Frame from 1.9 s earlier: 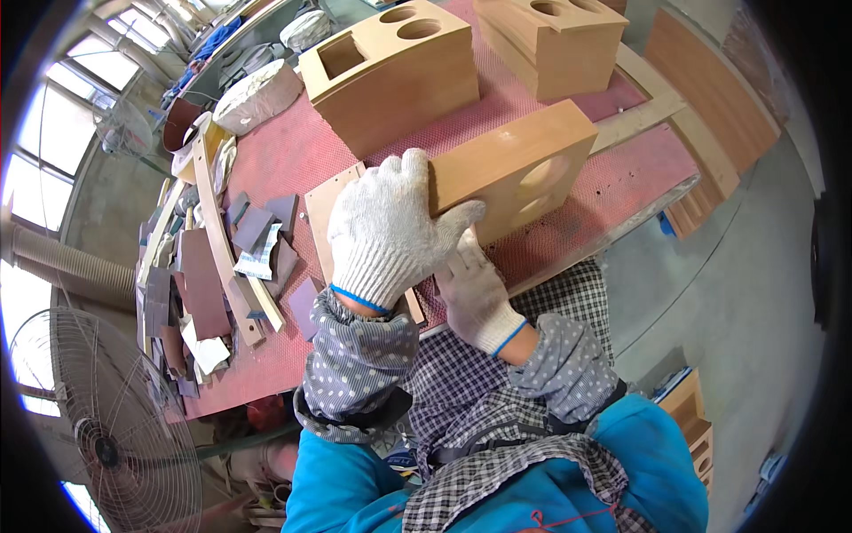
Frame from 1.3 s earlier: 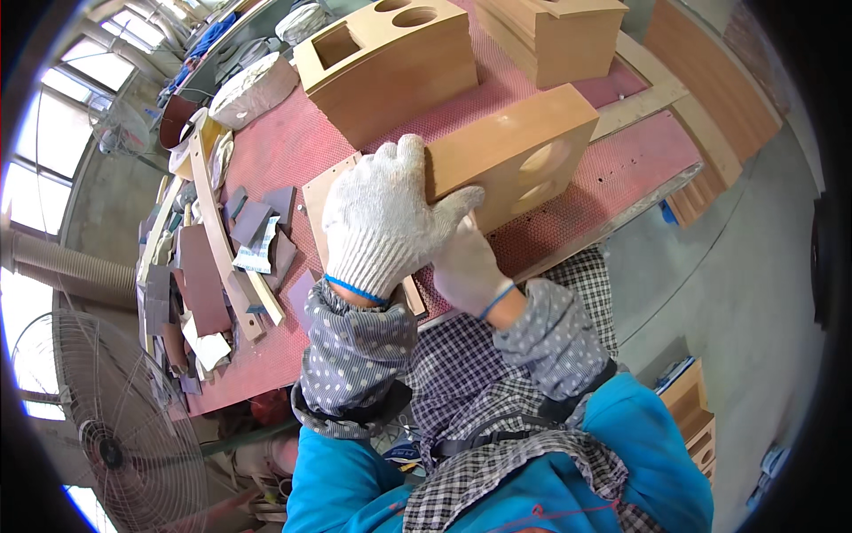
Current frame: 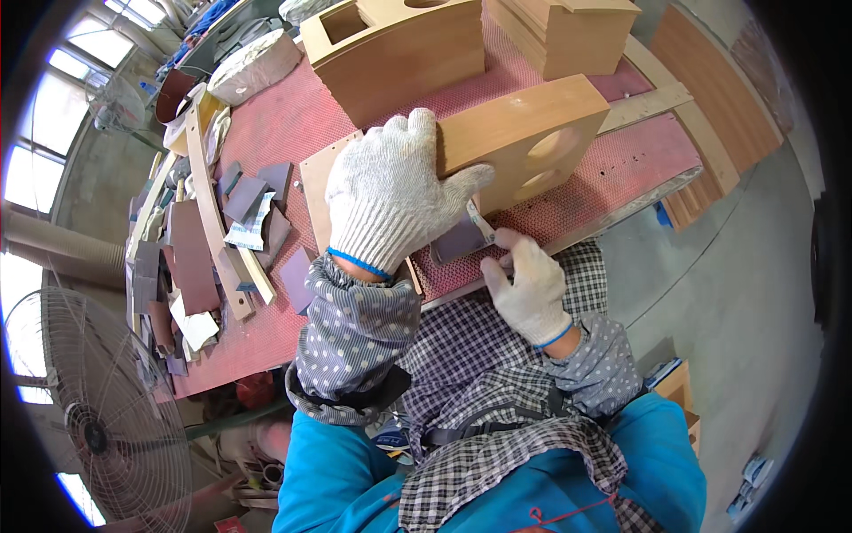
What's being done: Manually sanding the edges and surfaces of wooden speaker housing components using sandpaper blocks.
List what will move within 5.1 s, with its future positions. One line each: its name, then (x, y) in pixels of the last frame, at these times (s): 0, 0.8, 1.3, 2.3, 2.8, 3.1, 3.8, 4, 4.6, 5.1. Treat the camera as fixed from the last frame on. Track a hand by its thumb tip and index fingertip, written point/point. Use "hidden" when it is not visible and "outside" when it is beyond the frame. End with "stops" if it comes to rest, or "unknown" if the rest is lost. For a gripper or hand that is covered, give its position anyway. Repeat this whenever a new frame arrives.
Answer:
folded purple sandpaper piece: (461, 237) (443, 264) (458, 249) (455, 237) hidden hidden hidden hidden hidden hidden
right hand: (484, 263)/(500, 235) (458, 317)/(457, 268) (472, 280)/(477, 270) (439, 256)/(433, 218) (441, 257)/(438, 220) (440, 244)/(435, 220) (434, 252)/(437, 240) (441, 246)/(443, 221) (432, 244)/(435, 235) (439, 255)/(440, 224)

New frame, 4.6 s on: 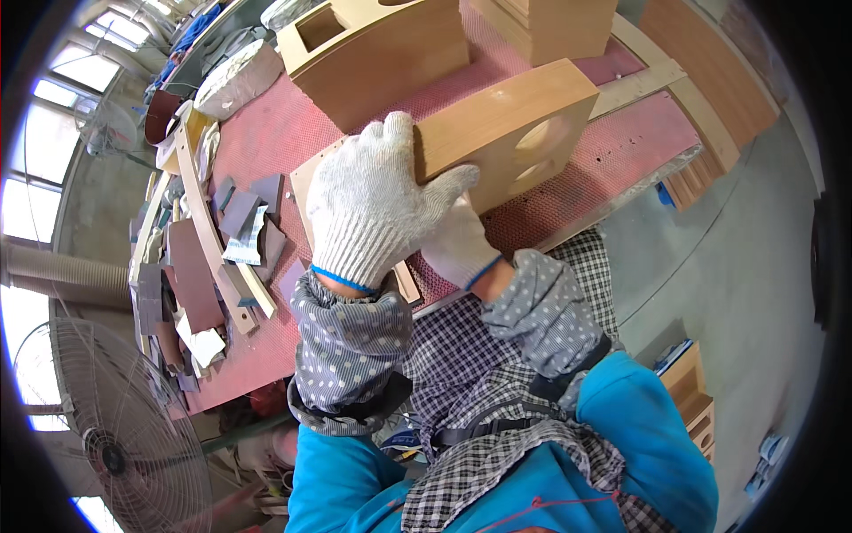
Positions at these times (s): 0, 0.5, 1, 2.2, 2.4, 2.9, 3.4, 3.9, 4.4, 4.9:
right hand: (427, 245)/(430, 235) (435, 256)/(433, 225) (430, 240)/(430, 228) (427, 241)/(423, 231) (433, 255)/(426, 231) (430, 258)/(423, 237) (432, 256)/(428, 237) (432, 258)/(427, 231) (431, 261)/(433, 244) (436, 267)/(433, 239)

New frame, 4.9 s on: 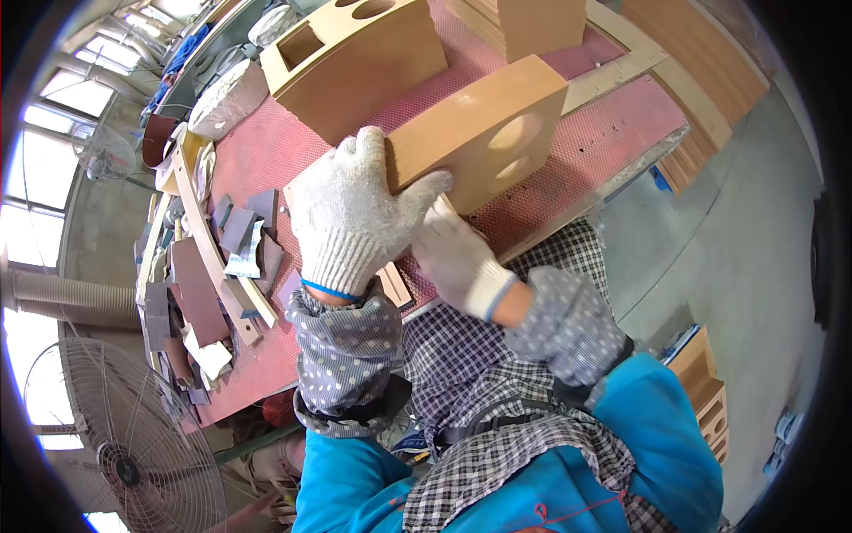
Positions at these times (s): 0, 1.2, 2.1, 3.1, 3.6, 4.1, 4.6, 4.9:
right hand: (429, 268)/(426, 241) (430, 268)/(423, 242) (427, 267)/(418, 236) (427, 264)/(419, 233) (428, 263)/(416, 230) (423, 244)/(424, 239) (419, 247)/(421, 240) (417, 236)/(420, 234)

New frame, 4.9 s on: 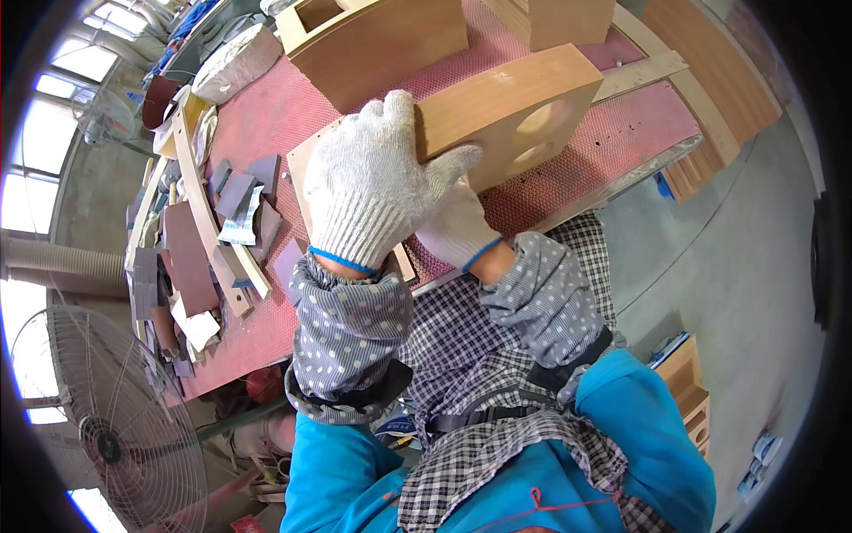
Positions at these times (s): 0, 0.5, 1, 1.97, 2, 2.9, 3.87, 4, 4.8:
right hand: (419, 215)/(421, 214) (418, 219)/(417, 215) (421, 229)/(423, 223) (426, 222)/(421, 206) (425, 222)/(419, 206) (431, 229)/(421, 209) (431, 240)/(423, 225) (434, 240)/(425, 228) (435, 243)/(433, 229)

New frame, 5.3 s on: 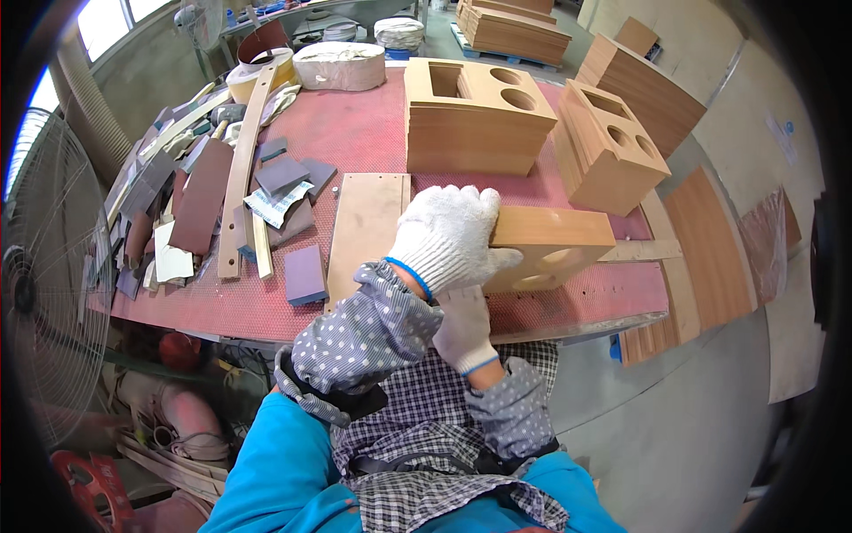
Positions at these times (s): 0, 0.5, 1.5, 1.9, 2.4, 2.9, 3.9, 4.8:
right hand: (432, 323)/(435, 300) (436, 323)/(438, 299) (435, 315)/(437, 294) (433, 307)/(436, 294) (432, 306)/(434, 293) (436, 298)/(434, 282) (430, 298)/(433, 293) (434, 311)/(434, 298)

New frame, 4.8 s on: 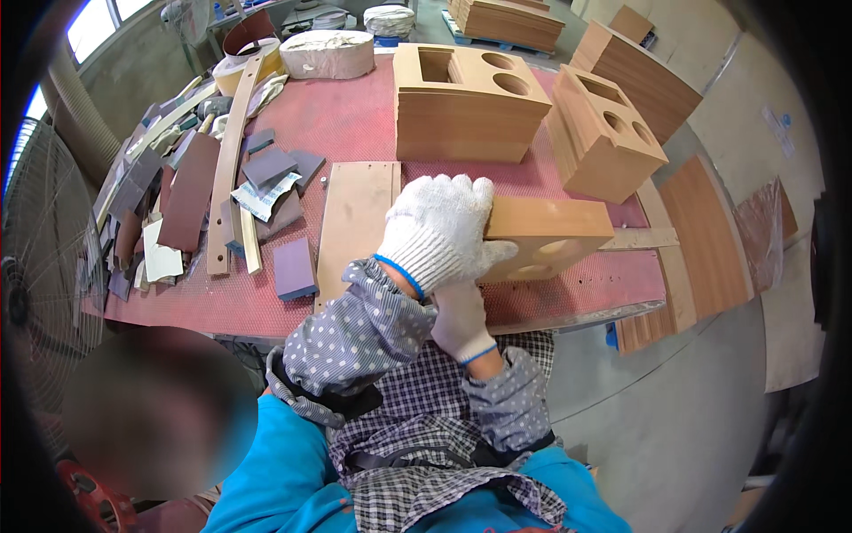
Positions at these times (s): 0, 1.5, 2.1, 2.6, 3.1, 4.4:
left hand: (500, 248)/(466, 204) (515, 247)/(485, 207) (514, 247)/(484, 210) (520, 248)/(491, 210) (513, 254)/(489, 222) (526, 236)/(503, 206)
right hand: (428, 302)/(427, 289) (448, 294)/(440, 276) (433, 314)/(441, 290) (436, 324)/(437, 291) (450, 319)/(448, 292) (436, 311)/(438, 282)

